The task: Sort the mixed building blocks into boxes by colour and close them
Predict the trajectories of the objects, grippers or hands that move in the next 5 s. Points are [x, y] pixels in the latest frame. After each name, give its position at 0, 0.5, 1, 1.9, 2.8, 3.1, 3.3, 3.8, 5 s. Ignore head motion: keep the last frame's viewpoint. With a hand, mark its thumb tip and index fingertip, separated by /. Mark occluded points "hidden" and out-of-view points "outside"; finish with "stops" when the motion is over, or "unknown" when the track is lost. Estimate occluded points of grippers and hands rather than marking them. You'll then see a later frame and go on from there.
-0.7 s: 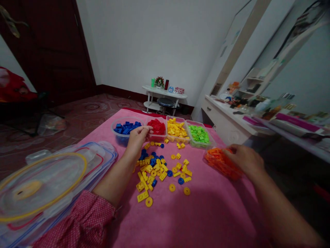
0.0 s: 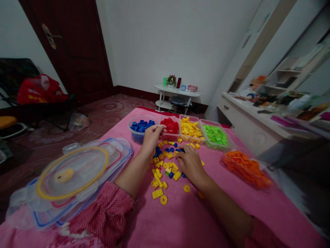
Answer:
small green block: hidden hidden [169, 172] [169, 172] [190, 156] hidden hidden hidden hidden
left hand: [165, 126]/[166, 127] [165, 127]/[167, 128] [166, 128]/[168, 129] [172, 138]/[173, 140] [189, 153]/[189, 152] [182, 162]/[185, 156] [175, 148]/[177, 146] [172, 150]/[174, 147] [169, 143]/[170, 142]
right hand: [176, 158]/[173, 159] [161, 169]/[160, 168] [200, 167]/[196, 165] [237, 150]/[238, 149] [186, 157]/[188, 153] [201, 143]/[202, 142] [212, 131]/[214, 129] [202, 146]/[197, 141] [191, 135]/[191, 130]

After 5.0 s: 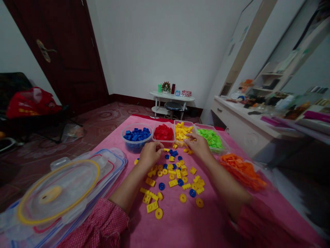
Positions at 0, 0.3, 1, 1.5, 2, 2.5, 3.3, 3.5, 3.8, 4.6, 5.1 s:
handful of blue blocks: [173, 155] [173, 155] [172, 166] [172, 166] [164, 151] hidden hidden hidden hidden hidden hidden
left hand: [163, 151]/[165, 149] [165, 159]/[173, 150] [165, 168]/[170, 166] [167, 167]/[169, 164] [168, 142]/[171, 145] [156, 136]/[159, 133] [177, 168]/[182, 168] [172, 167]/[175, 162] [170, 165]/[174, 160] [166, 156]/[168, 152] [161, 158]/[163, 152]
right hand: [184, 141]/[185, 136] [181, 152]/[176, 146] [179, 168]/[169, 161] [175, 170]/[174, 165] [178, 150]/[177, 147] [192, 157]/[188, 147] [190, 178]/[186, 163] [186, 171]/[183, 165] [191, 149]/[190, 146] [178, 155]/[175, 150] [171, 158]/[164, 149]

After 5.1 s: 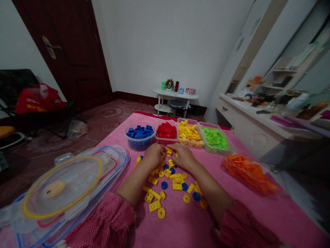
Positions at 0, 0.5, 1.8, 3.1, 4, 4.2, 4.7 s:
left hand: [164, 156]/[166, 150] [167, 148]/[166, 145] [163, 147]/[165, 148] [177, 149]/[181, 143] [167, 154]/[169, 150] [165, 157]/[167, 153] [175, 156]/[179, 154]
right hand: [173, 156]/[167, 147] [165, 155]/[164, 150] [178, 159]/[175, 160] [178, 158]/[178, 152] unknown

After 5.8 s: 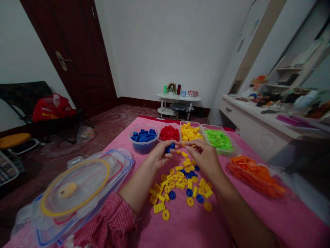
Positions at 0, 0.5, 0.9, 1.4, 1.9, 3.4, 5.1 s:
handful of blue blocks: hidden hidden [189, 173] [186, 162] hidden [183, 167] hidden
left hand: [174, 140]/[176, 141] [168, 137]/[169, 135] [183, 172]/[184, 172] [189, 158]/[187, 161] unknown
right hand: [187, 146]/[183, 144] [193, 162]/[189, 162] [195, 173]/[192, 170] [198, 165]/[196, 163] [186, 152]/[184, 152] [186, 157]/[184, 152] [205, 195]/[200, 192]

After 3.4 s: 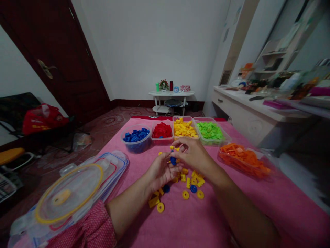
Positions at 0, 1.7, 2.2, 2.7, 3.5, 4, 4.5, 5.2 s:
blue disc block: [193, 188] hidden [190, 178] [160, 142] hidden hidden hidden hidden
small blue block: [161, 137] [161, 137] hidden hidden hidden hidden hidden [146, 132]
left hand: [173, 154]/[178, 156] [155, 154]/[157, 152] [171, 158]/[173, 162] [164, 135]/[166, 137] [155, 201]/[164, 172] [167, 135]/[162, 131] [163, 136]/[162, 133] [145, 132]/[145, 130]
right hand: [175, 151]/[173, 146] [195, 185]/[192, 183] [190, 180]/[190, 176] [180, 150]/[180, 153] [197, 181]/[187, 165] [185, 159]/[183, 157] [185, 154]/[183, 156] [177, 165]/[175, 153]

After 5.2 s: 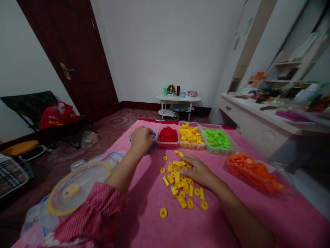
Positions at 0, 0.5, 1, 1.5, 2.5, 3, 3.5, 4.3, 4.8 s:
handful of yellow blocks: hidden [184, 164] [188, 163] [196, 132] hidden hidden hidden hidden hidden
handful of yellow blocks: hidden hidden hidden hidden [200, 172] [199, 140] hidden hidden hidden
left hand: [152, 135]/[152, 133] [174, 170]/[175, 162] [175, 159]/[176, 157] [171, 157]/[174, 157] [169, 154]/[172, 159] stops
right hand: [182, 171]/[181, 158] [185, 171]/[182, 161] [185, 164]/[183, 163] [191, 133]/[193, 128] [201, 174]/[195, 168] [197, 142]/[195, 142] [219, 190]/[215, 174] [188, 146]/[188, 139] [168, 229]/[158, 199]

